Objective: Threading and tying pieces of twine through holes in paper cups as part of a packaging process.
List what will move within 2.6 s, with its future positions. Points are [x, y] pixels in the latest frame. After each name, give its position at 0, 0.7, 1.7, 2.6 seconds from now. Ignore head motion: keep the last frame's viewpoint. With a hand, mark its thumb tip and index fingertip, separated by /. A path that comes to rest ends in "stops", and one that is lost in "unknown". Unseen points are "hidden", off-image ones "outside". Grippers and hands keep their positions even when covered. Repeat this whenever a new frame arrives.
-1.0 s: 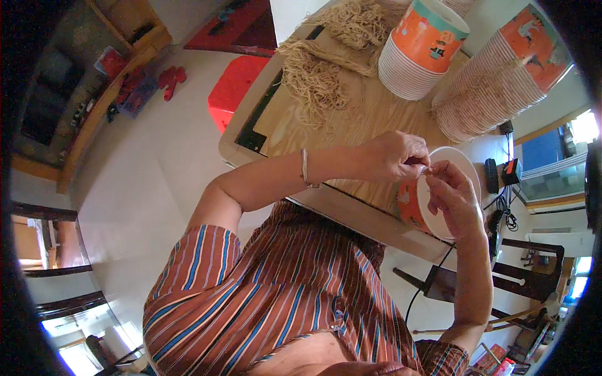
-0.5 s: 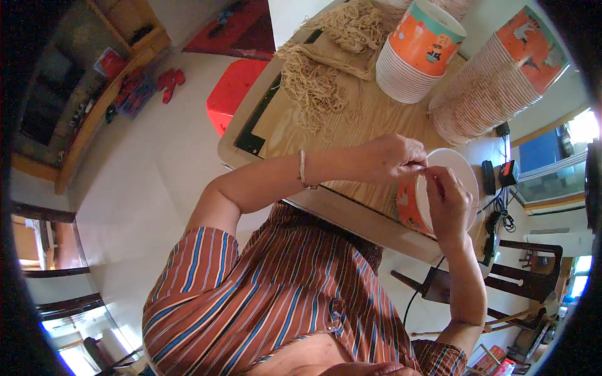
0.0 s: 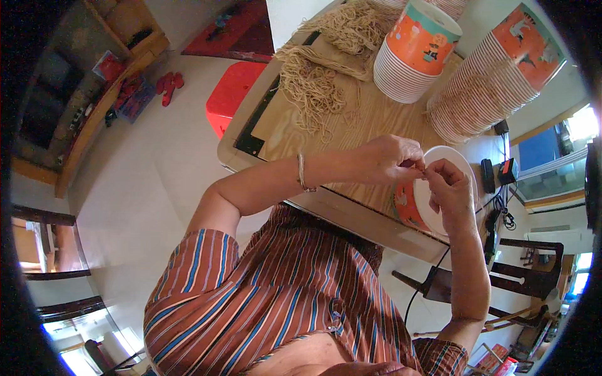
left hand: [419, 181]/[418, 171] [419, 171]/[421, 166] [422, 168]/[425, 172] [425, 181]/[427, 176]

